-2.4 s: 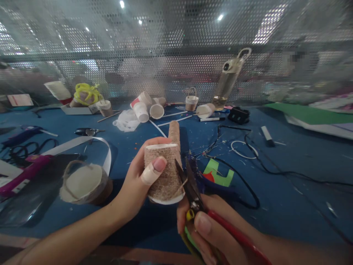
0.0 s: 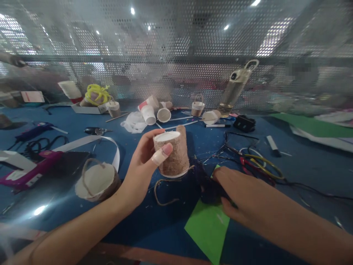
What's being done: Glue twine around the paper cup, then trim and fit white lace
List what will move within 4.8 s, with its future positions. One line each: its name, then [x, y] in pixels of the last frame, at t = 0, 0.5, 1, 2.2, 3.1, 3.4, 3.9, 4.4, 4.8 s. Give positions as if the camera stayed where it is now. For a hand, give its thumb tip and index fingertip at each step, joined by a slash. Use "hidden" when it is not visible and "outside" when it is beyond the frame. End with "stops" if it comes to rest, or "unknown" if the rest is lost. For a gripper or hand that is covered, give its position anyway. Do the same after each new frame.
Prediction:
twine-wrapped paper cup: [172, 155] [172, 154] [173, 156] [173, 161] [174, 161] [173, 159] [174, 159] [180, 166] [181, 166]
blue hot glue gun: [210, 188] [256, 149] [261, 188] [255, 200] [250, 207] [254, 198] [272, 166] [247, 169] [243, 172]
left hand: [169, 143]/[166, 134] [165, 139]/[169, 139] [165, 138]/[171, 139] [175, 145]/[170, 142] [178, 148]/[171, 143] [173, 143]/[169, 140] [172, 143]/[171, 144] [179, 150]/[178, 150] [179, 148]/[178, 147]
right hand: [230, 193]/[218, 189] [237, 157]/[239, 156] [231, 187]/[239, 189] [239, 194]/[244, 196] [240, 191]/[240, 197] [241, 192]/[244, 196] [234, 166]/[239, 170] [204, 171]/[215, 174] [202, 175]/[215, 177]

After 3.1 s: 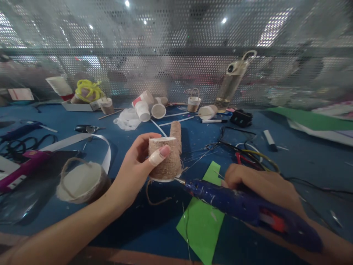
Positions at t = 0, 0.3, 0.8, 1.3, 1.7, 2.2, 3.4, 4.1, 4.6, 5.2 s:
twine-wrapped paper cup: [164, 159] [163, 157] [165, 156] [172, 163] [172, 163] [175, 165] [178, 167] [180, 172] [176, 165] [173, 156]
blue hot glue gun: [243, 206] [246, 197] [266, 162] [236, 166] [232, 169] [236, 166] [240, 184] [241, 185] [251, 151] [246, 157]
left hand: [167, 145]/[162, 140] [162, 139]/[159, 137] [161, 139]/[162, 140] [169, 146]/[170, 147] [169, 145]/[170, 144] [170, 145]/[173, 145] [169, 147]/[176, 146] [172, 148]/[181, 149] [167, 142]/[175, 145] [160, 140]/[160, 137]
right hand: [234, 188]/[233, 195] [234, 190]/[238, 194] [227, 162]/[232, 166] [195, 168]/[207, 171] [193, 172]/[207, 175] [198, 167]/[214, 174] [202, 179]/[217, 183] [205, 178]/[217, 183] [212, 159]/[220, 164] [216, 155]/[220, 155]

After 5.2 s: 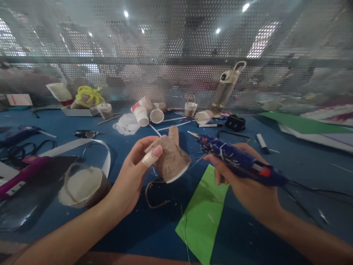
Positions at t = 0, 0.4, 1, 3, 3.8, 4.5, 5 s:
twine-wrapped paper cup: [171, 160] [172, 156] [171, 154] [185, 170] [196, 198] [189, 197] [196, 208]
red and yellow handled scissors: [247, 159] [247, 159] [247, 159] hidden [244, 168] [231, 175] [230, 179]
blue hot glue gun: [237, 160] [220, 162] [198, 165] stops
left hand: [159, 145]/[159, 141] [160, 146]/[158, 139] [158, 145]/[158, 140] [175, 169]/[168, 154] [187, 224]/[200, 170] [180, 197]/[194, 169] [180, 202]/[200, 181]

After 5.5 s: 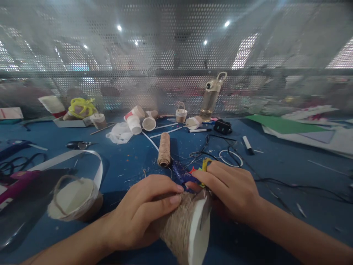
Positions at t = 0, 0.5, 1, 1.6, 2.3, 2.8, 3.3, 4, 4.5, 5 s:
twine-wrapped paper cup: [185, 226] [185, 223] [186, 227] [185, 229] [185, 226] [185, 232] [185, 236] [180, 208] [180, 213] [181, 222]
red and yellow handled scissors: [207, 188] [208, 188] [209, 189] [205, 188] [201, 189] [201, 193] [201, 196] [199, 181] [200, 183] [202, 187]
left hand: [174, 218]/[187, 196] [175, 222]/[189, 192] [175, 233]/[188, 197] [176, 261]/[192, 199] outside/[190, 201] outside/[189, 220] outside/[190, 225] [174, 248]/[184, 180] [175, 259]/[187, 182] outside/[189, 189]
right hand: [194, 182]/[193, 177] [194, 177]/[196, 173] [197, 177]/[196, 174] [192, 180]/[194, 174] [201, 180]/[195, 175] [199, 183]/[192, 180] [198, 185]/[193, 184] [206, 174]/[196, 178] [200, 176]/[196, 177] [200, 180]/[196, 179]

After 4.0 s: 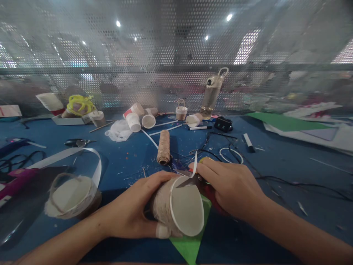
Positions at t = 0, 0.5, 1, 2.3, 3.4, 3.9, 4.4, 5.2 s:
twine-wrapped paper cup: [178, 206] [178, 212] [180, 221] [181, 242] [177, 247] [173, 205] [175, 217] [176, 235]
red and yellow handled scissors: [198, 179] [200, 181] [202, 185] [199, 201] [195, 204] [196, 181] [197, 186] [195, 198]
left hand: [172, 247]/[183, 178] [173, 258]/[186, 180] outside/[187, 187] outside/[186, 236] outside/[192, 234] [166, 257]/[176, 179] outside/[178, 194] outside/[179, 224]
right hand: [205, 172]/[196, 176] [199, 174]/[195, 175] [199, 178]/[195, 177] [187, 195]/[192, 186] [191, 193]/[188, 187] [201, 174]/[195, 178] [197, 178]/[192, 177] [195, 186]/[189, 185]

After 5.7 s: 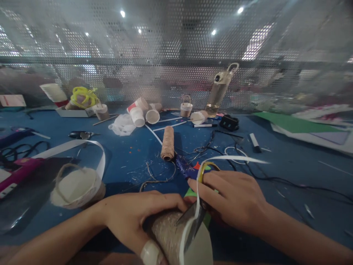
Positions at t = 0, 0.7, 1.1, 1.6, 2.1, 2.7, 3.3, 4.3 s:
twine-wrapped paper cup: [181, 238] [182, 243] [181, 243] [180, 244] [180, 247] [177, 248] [181, 208] [182, 235]
red and yellow handled scissors: [201, 204] [202, 212] [202, 211] [207, 213] [206, 214] [204, 216] [209, 179] [206, 202]
left hand: outside/[180, 229] outside/[182, 240] outside/[187, 240] outside/[192, 240] outside/[192, 245] outside/[194, 255] [174, 258]/[183, 178] outside/[189, 213]
right hand: [199, 189]/[192, 184] [189, 199]/[193, 192] [190, 199]/[188, 188] [194, 197]/[190, 190] [194, 196]/[193, 193] [193, 198]/[193, 195] [209, 170]/[200, 170] [195, 186]/[203, 186]

